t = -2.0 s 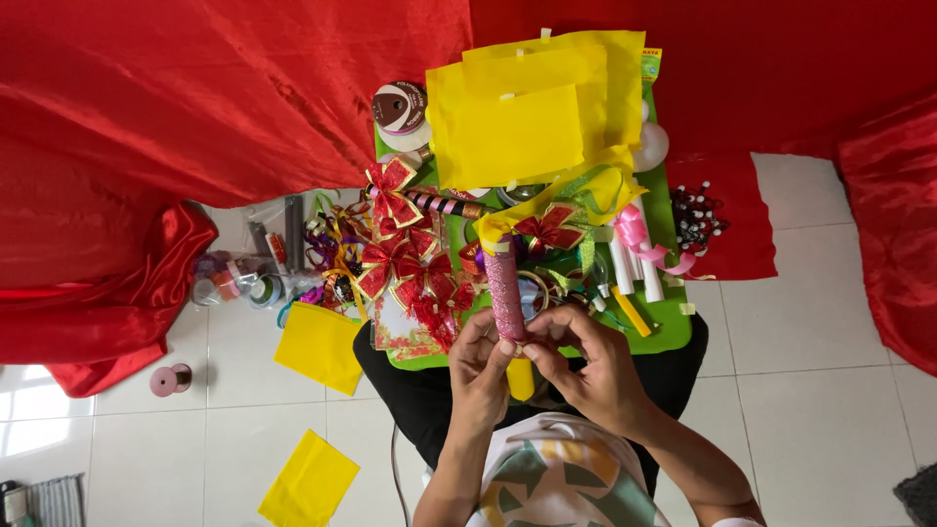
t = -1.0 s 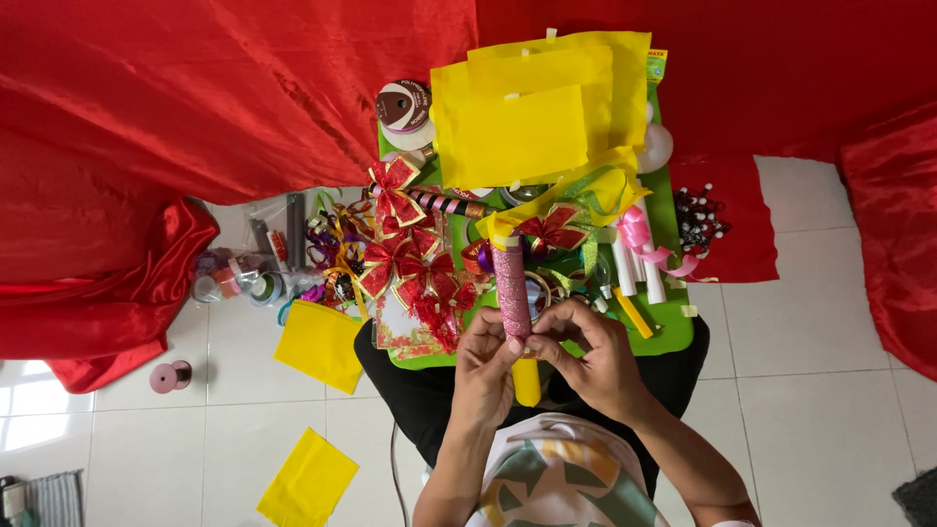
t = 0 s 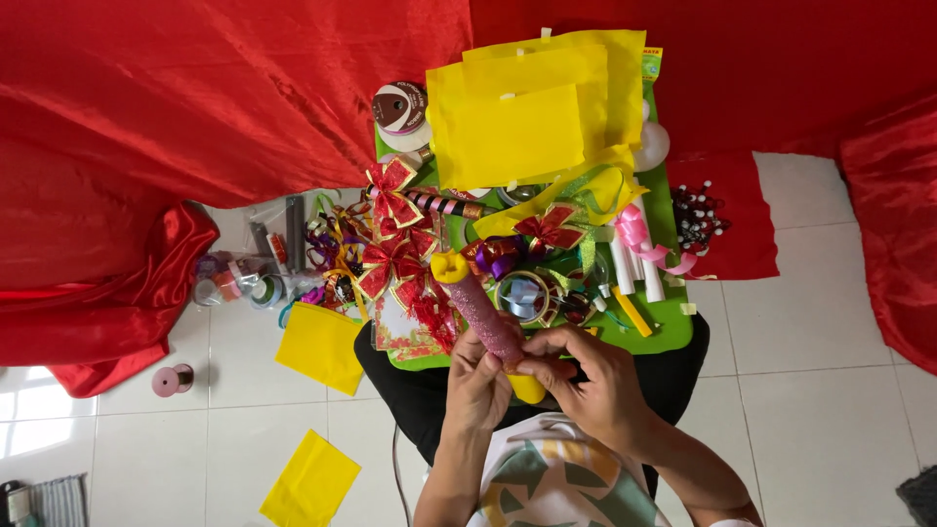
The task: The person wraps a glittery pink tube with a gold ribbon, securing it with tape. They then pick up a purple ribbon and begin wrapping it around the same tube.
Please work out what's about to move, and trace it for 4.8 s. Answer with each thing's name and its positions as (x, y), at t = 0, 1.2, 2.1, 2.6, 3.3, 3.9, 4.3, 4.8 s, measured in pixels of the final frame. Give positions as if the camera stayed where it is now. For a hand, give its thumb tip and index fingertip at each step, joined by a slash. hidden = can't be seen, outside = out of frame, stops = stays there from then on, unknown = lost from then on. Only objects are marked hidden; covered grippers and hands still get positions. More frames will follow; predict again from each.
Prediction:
left hand: (493, 357)/(505, 326) (511, 369)/(512, 333) (509, 355)/(518, 347) (511, 353)/(504, 305) (511, 343)/(510, 327) (504, 358)/(507, 339) (498, 362)/(506, 344) (531, 370)/(509, 314)
right hand: (522, 369)/(530, 351) (518, 371)/(530, 359) (525, 374)/(531, 361) (518, 370)/(520, 344) (520, 367)/(527, 339) (529, 375)/(541, 356) (522, 381)/(523, 343) (516, 359)/(516, 331)

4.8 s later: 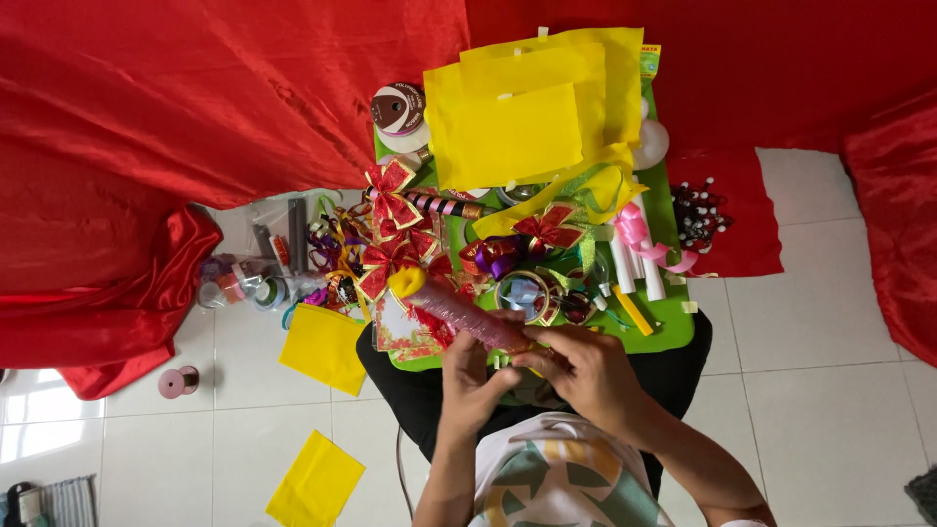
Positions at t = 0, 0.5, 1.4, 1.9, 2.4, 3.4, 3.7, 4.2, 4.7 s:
glittery pink tube with yellow ends: (476, 324) (457, 345) (459, 339) (461, 352) (463, 324) (469, 330) (472, 319) (477, 315) (475, 324)
left hand: (530, 370)/(508, 314) (506, 355)/(508, 341) (518, 343)/(516, 333) (515, 367)/(522, 356) (519, 342)/(516, 340) (526, 357)/(529, 348) (520, 350)/(506, 312) (525, 352)/(508, 316) (519, 365)/(509, 321)
right hand: (515, 359)/(515, 331) (535, 364)/(535, 357) (527, 368)/(524, 353) (532, 369)/(537, 366) (529, 356)/(538, 352) (544, 356)/(543, 342) (536, 344)/(534, 336) (533, 351)/(536, 347) (523, 369)/(537, 362)

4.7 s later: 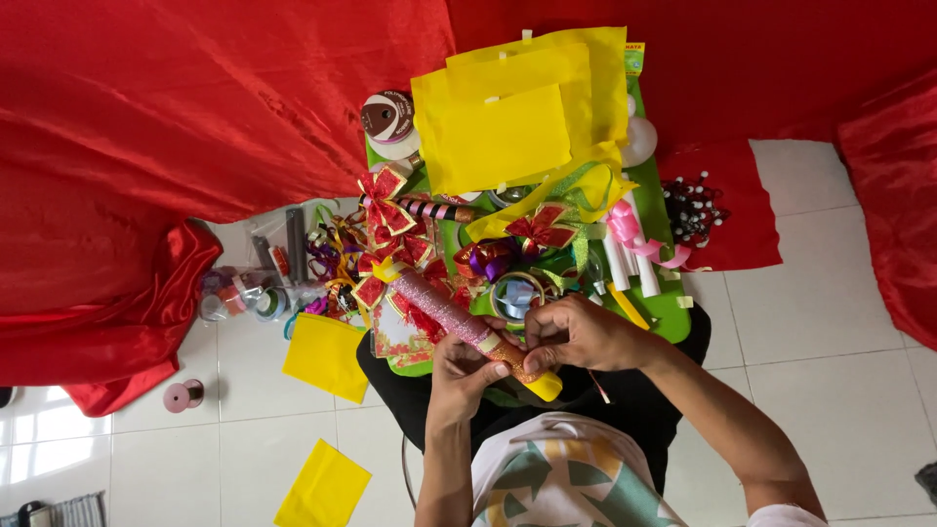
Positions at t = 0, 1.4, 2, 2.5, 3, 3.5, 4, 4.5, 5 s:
glittery pink tube with yellow ends: (467, 328) (451, 329) (444, 362) (449, 359) (456, 336) (449, 344) (442, 369) (446, 355) (454, 351)
left hand: (513, 367)/(501, 324) (520, 349)/(514, 342) (522, 370)/(515, 352) (524, 376)/(516, 348) (525, 348)/(534, 340) (519, 358)/(503, 323) (520, 359)/(507, 344) (526, 357)/(525, 346) (520, 361)/(497, 321)
right hand: (515, 371)/(529, 363) (525, 364)/(531, 352) (549, 371)/(551, 366) (545, 371)/(548, 364) (542, 362)/(550, 357) (537, 367)/(545, 354) (541, 376)/(543, 363) (554, 372)/(551, 347) (548, 358)/(551, 322)

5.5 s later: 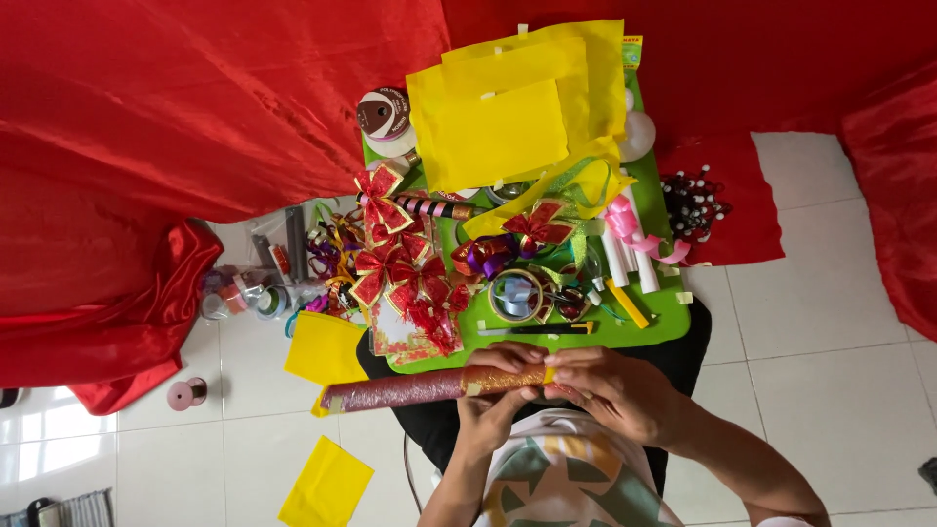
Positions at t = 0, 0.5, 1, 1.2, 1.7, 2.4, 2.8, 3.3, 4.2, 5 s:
glittery pink tube with yellow ends: (436, 386) (438, 393) (437, 391) (440, 374) (438, 376) (444, 393) (446, 400) (448, 408) (454, 402) (444, 400)
left hand: (533, 389)/(518, 368) (536, 396)/(511, 377) (523, 393)/(508, 380) (530, 393)/(519, 357) (536, 388)/(524, 359) (547, 390)/(530, 357) (545, 410)/(525, 365) (559, 412)/(526, 367) (555, 389)/(535, 365) (536, 392)/(523, 366)
right hand: (565, 398)/(563, 373) (551, 407)/(560, 363) (539, 402)/(566, 346) (541, 390)/(570, 340) (600, 371)/(558, 367) (549, 397)/(557, 389) (567, 392)/(570, 379) (563, 381)/(569, 378) (568, 378)/(570, 368) (567, 401)/(556, 396)

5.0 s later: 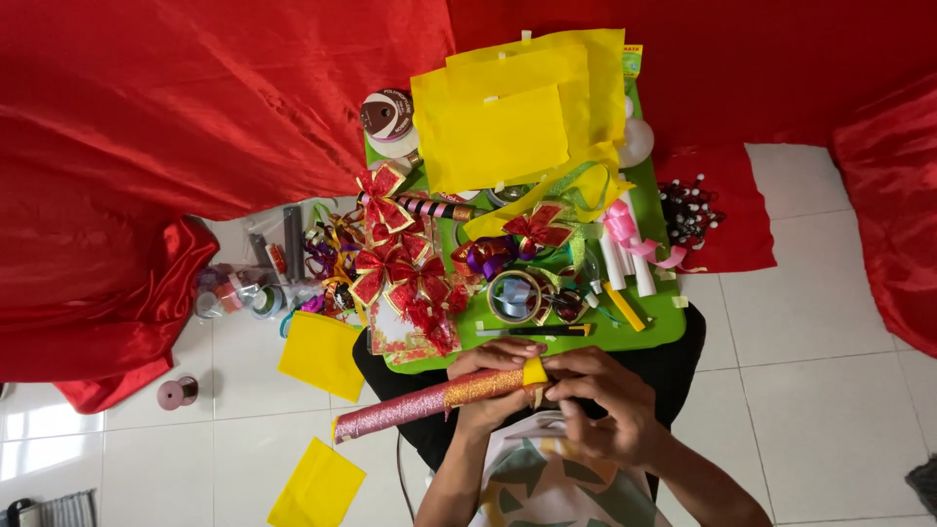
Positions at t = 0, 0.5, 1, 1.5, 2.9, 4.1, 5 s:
glittery pink tube with yellow ends: (441, 398) (440, 397) (440, 399) (435, 391) (449, 345) (433, 347) (438, 351)
glittery gold ribbon: (486, 385) (488, 383) (488, 384) (483, 374) (496, 349) stops
left hand: (532, 391)/(519, 365) (537, 383)/(522, 361) (536, 385)/(522, 362) (529, 374)/(517, 354) (538, 366)/(511, 337) (525, 346)/(501, 333) (542, 366)/(505, 330)
right hand: (563, 400)/(552, 395) (544, 387)/(540, 370) (542, 391)/(536, 368) (559, 395)/(555, 379) (552, 401)/(559, 392) (541, 362)/(550, 353) (541, 346)/(547, 341)

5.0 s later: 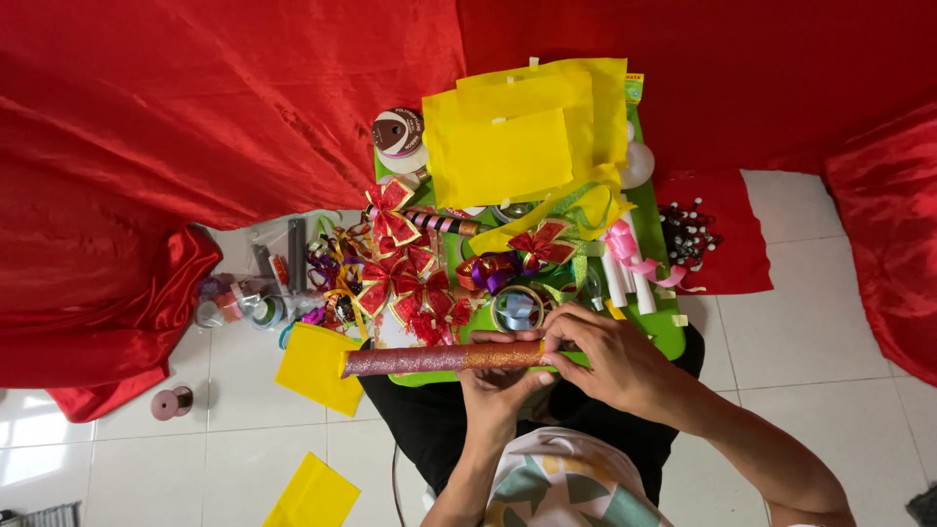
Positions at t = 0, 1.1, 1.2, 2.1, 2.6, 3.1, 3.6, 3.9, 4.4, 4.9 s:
glittery pink tube with yellow ends: (447, 359) (445, 384) (445, 372) (448, 379) (460, 350) (457, 338) (459, 346) (458, 348) (462, 350) (506, 295)
glittery gold ribbon: (504, 354) (507, 364) (504, 358) (509, 359) (517, 339) (510, 334) (513, 340) (512, 343) (519, 341) (525, 341)
left hand: (550, 375)/(513, 340) (545, 364)/(509, 355) (543, 362)/(508, 347) (546, 357)/(513, 348) (558, 339)/(522, 325) (550, 338)/(515, 320) (560, 343)/(521, 327) (558, 345)/(519, 329) (562, 344)/(525, 329) (543, 369)/(526, 340)
right hand: (548, 357)/(553, 352) (547, 347)/(560, 338) (548, 343)/(561, 334) (548, 339)/(548, 351) (548, 324)/(555, 342) (559, 330)/(553, 344) (553, 320)/(550, 345) (547, 335)/(552, 351) (547, 322)/(552, 340) (533, 345)/(531, 318)

